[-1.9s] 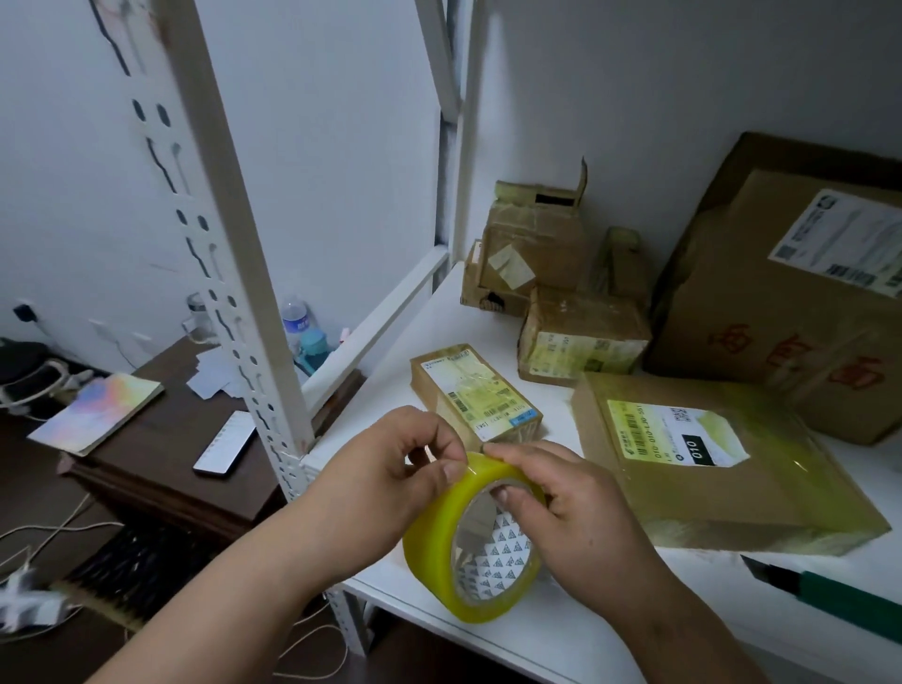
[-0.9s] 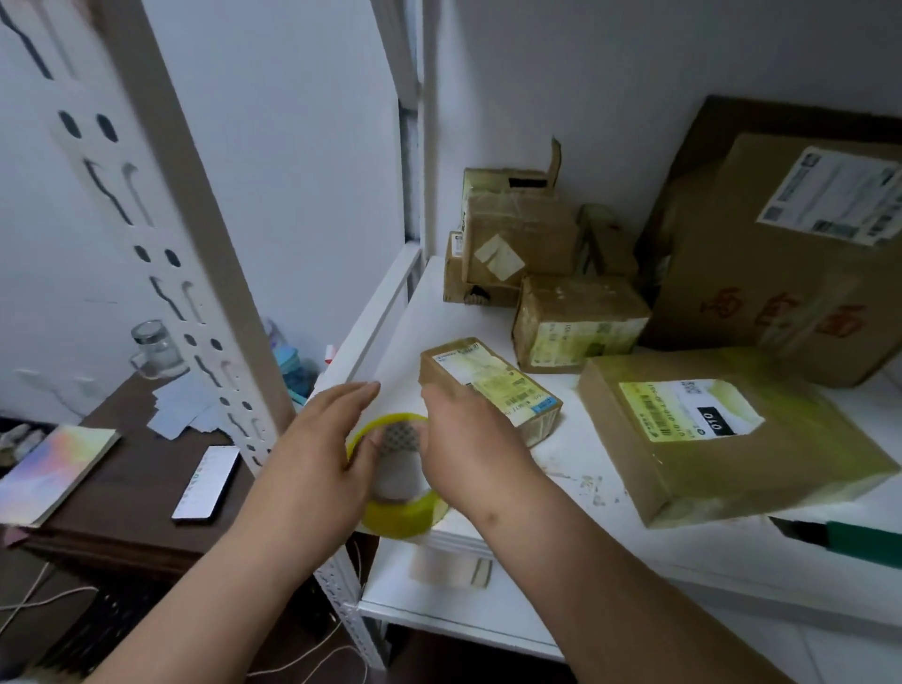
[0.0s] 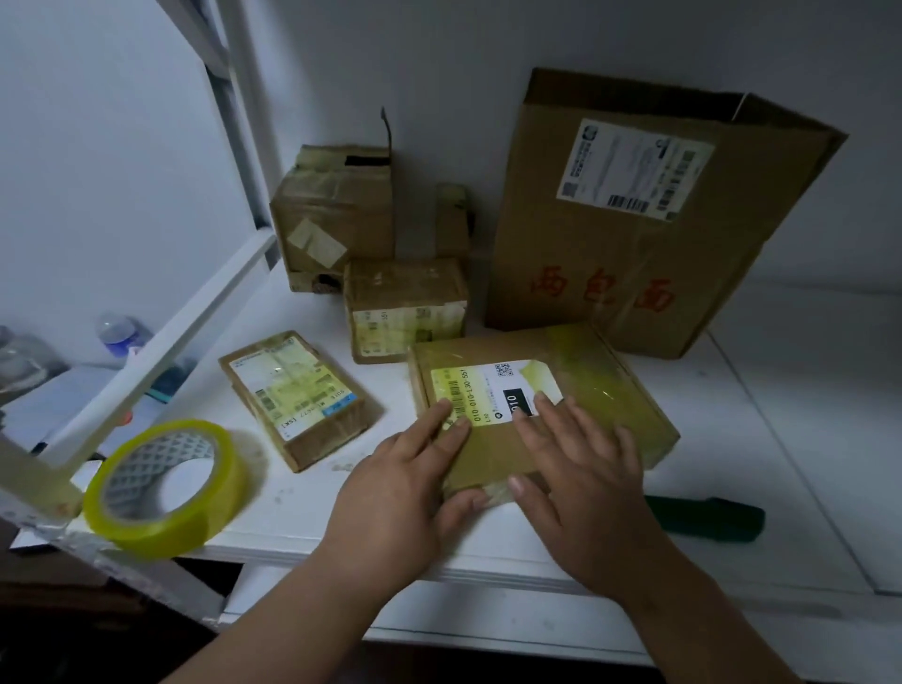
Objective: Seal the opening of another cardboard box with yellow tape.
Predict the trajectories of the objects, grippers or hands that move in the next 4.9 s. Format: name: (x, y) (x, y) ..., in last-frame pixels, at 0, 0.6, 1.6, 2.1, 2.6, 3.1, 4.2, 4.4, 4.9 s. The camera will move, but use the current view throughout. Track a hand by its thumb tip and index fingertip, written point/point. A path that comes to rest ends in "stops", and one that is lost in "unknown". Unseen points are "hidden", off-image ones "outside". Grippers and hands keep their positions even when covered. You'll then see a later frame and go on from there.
wide flat taped cardboard box: (536, 402) (547, 408) (535, 390) (524, 394) (513, 396) (492, 409) outside outside outside
left hand: (485, 491)/(466, 425) (482, 487)/(477, 418) (458, 232)/(372, 159) (423, 276)/(458, 244) (446, 248)/(460, 251) (491, 321)/(496, 219) outside outside outside
right hand: (513, 466)/(517, 418) (495, 474)/(508, 428) (653, 331)/(637, 276) (660, 341)/(616, 282) (668, 311)/(587, 261) (523, 327)/(517, 247) outside outside outside

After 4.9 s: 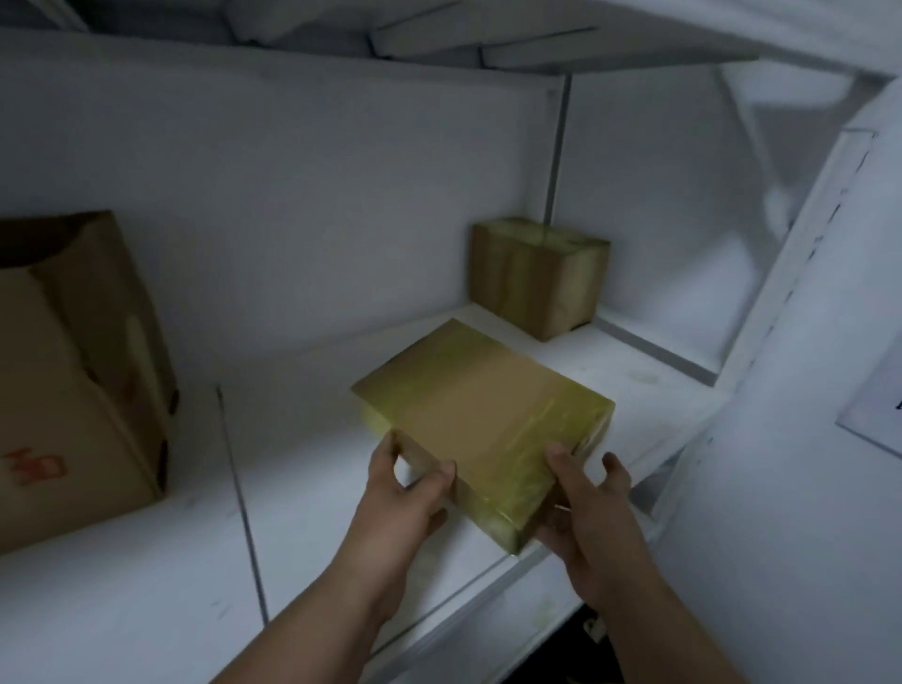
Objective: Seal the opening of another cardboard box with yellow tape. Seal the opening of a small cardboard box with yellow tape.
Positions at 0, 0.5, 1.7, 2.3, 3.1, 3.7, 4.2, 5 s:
wide flat taped cardboard box: (482, 423) (516, 336) (412, 363) hidden hidden hidden hidden hidden
left hand: (450, 460)/(401, 424) (504, 367)/(494, 339) outside unknown
right hand: (545, 445)/(597, 437) (541, 372)/(548, 370) (114, 660)/(88, 631) outside unknown

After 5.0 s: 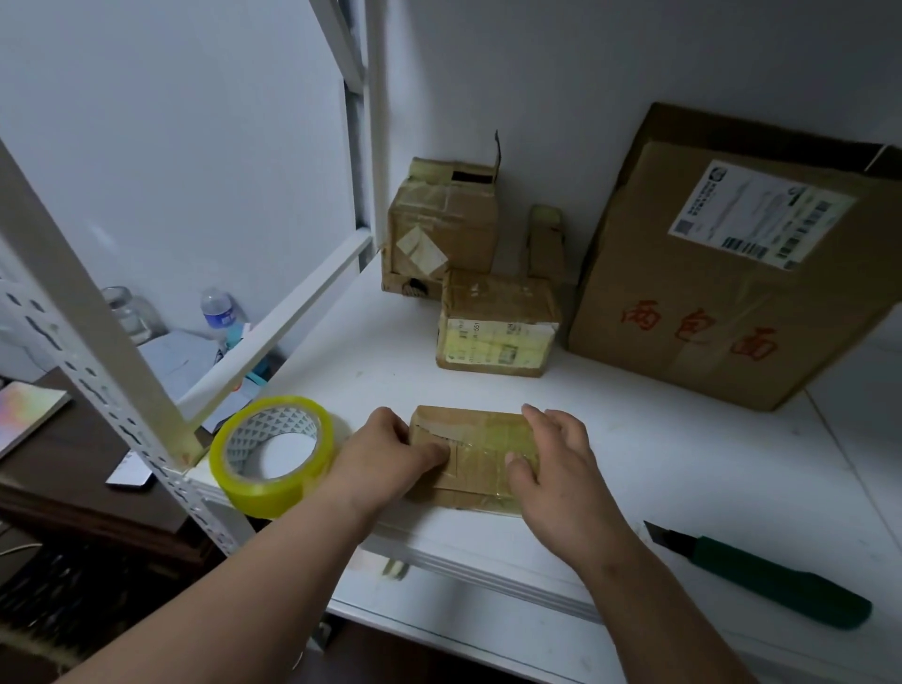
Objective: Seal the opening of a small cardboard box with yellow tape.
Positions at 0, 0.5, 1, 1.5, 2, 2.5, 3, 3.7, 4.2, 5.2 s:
yellow tape roll: (272, 456) (272, 456) (272, 456) (272, 456) (255, 457) (273, 445) (331, 505) (488, 640) (482, 546) (407, 516)
left hand: (445, 440)/(412, 438) (446, 441)/(414, 435) (417, 450)/(418, 445) (295, 368)/(306, 350) (187, 430)/(216, 403) (181, 451)/(182, 443) (266, 432)/(293, 426) (399, 517)/(416, 562) (368, 496)/(405, 505) (362, 453)/(359, 468)
right hand: (513, 449)/(522, 400) (515, 449)/(523, 400) (470, 445)/(508, 400) (392, 409)/(378, 382) (241, 473)/(235, 437) (244, 483)/(253, 456) (309, 602)/(298, 554) outside (520, 660)/(474, 564) (394, 562)/(394, 529)

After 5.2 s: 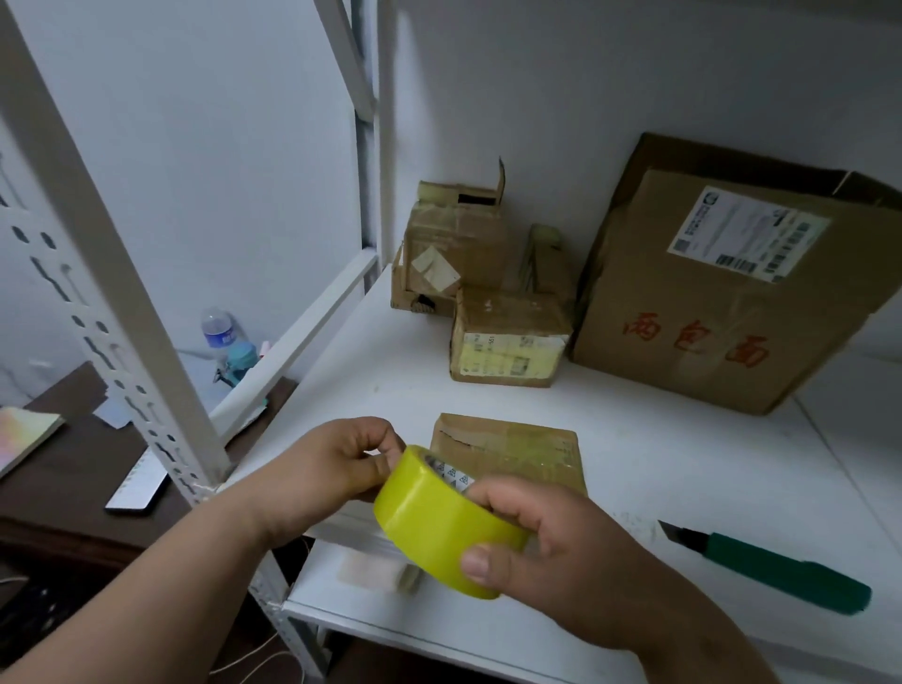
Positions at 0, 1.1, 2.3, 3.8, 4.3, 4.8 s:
yellow tape roll: (447, 520) (468, 608) (462, 628) (449, 655) (456, 669) (453, 649)
small flat cardboard box with blue-cornered label: (510, 454) (510, 454) (510, 454) (506, 479) stops
left hand: (397, 463)/(396, 477) (467, 379)/(455, 385) (463, 394)/(457, 398) (475, 429)/(481, 432) (462, 438)/(467, 434) (469, 502)/(462, 431)
right hand: (460, 556)/(450, 528) (439, 609)/(437, 580) (444, 633)/(444, 607) (441, 640)/(431, 620) (454, 659)/(439, 625) (443, 678)/(439, 652)

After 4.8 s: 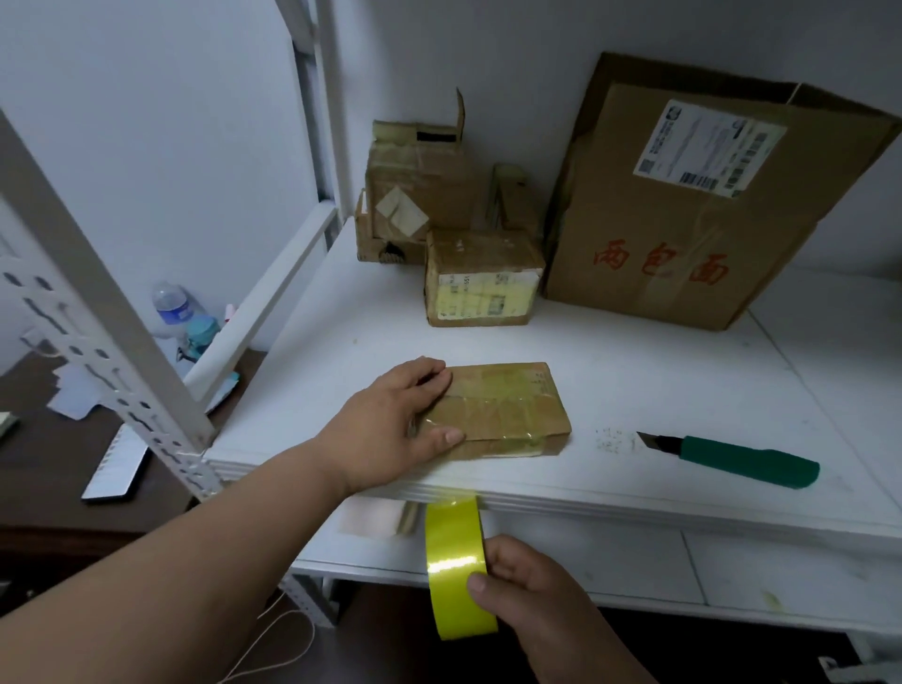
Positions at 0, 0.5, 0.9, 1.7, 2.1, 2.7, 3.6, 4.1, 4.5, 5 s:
yellow tape roll: (459, 567) (445, 564) (445, 564) (445, 564) (445, 564) (445, 564) (439, 503) (429, 450) (428, 461) (429, 458)
small flat cardboard box with blue-cornered label: (493, 410) (470, 406) (461, 405) (475, 414) (475, 411) (473, 418) (501, 406) (477, 364) (450, 373) (452, 372)
left hand: (462, 432)/(446, 371) (440, 452)/(438, 362) (449, 420)/(440, 357) (426, 369)/(433, 381) (426, 367)/(433, 385) (438, 472)/(425, 362) (437, 407)/(429, 351) (418, 319)/(416, 375) (424, 342)/(399, 379) (416, 358)/(412, 369)
right hand: (456, 588)/(448, 569) (470, 446)/(459, 397) (446, 413)/(472, 347) (451, 364)/(466, 372) (460, 369)/(460, 351) (501, 471)/(463, 358) (529, 420)/(503, 368) (506, 373)/(517, 315) (481, 373)/(483, 324) (402, 515)/(432, 451)

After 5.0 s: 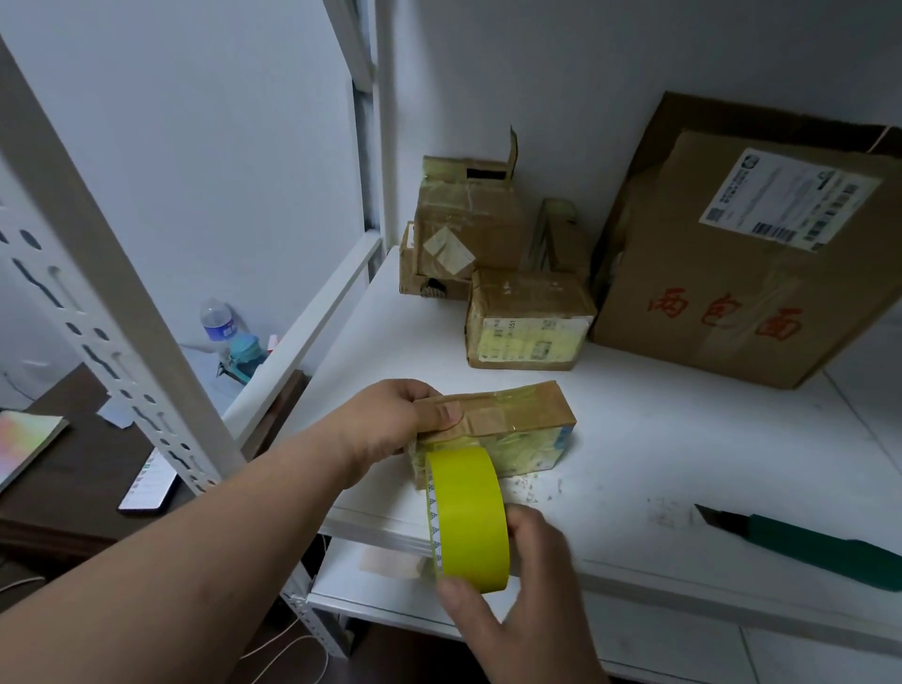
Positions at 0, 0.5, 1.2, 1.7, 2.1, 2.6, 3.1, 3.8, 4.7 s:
yellow tape roll: (467, 519) (472, 503) (483, 445) (433, 403) (447, 429) (525, 529) (517, 524) (479, 379) (509, 465)
small flat cardboard box with blue-cornered label: (496, 430) (490, 416) (476, 456) (444, 466) (441, 480) (486, 433) (490, 428) (466, 450) (480, 419)
left hand: (458, 409)/(452, 418) (447, 395)/(456, 374) (436, 464)/(440, 404) (425, 468)/(430, 439) (425, 469)/(427, 437) (426, 470)/(447, 409) (459, 525)/(455, 420) (439, 458)/(455, 409) (440, 469)/(451, 384)
right hand: (439, 596)/(473, 520) (462, 541)/(467, 503) (492, 451)/(481, 426) (458, 394)/(438, 394) (433, 396)/(438, 420) (549, 499)/(513, 494) (541, 498)/(518, 508) (509, 332)/(487, 362) (553, 428)/(521, 466)

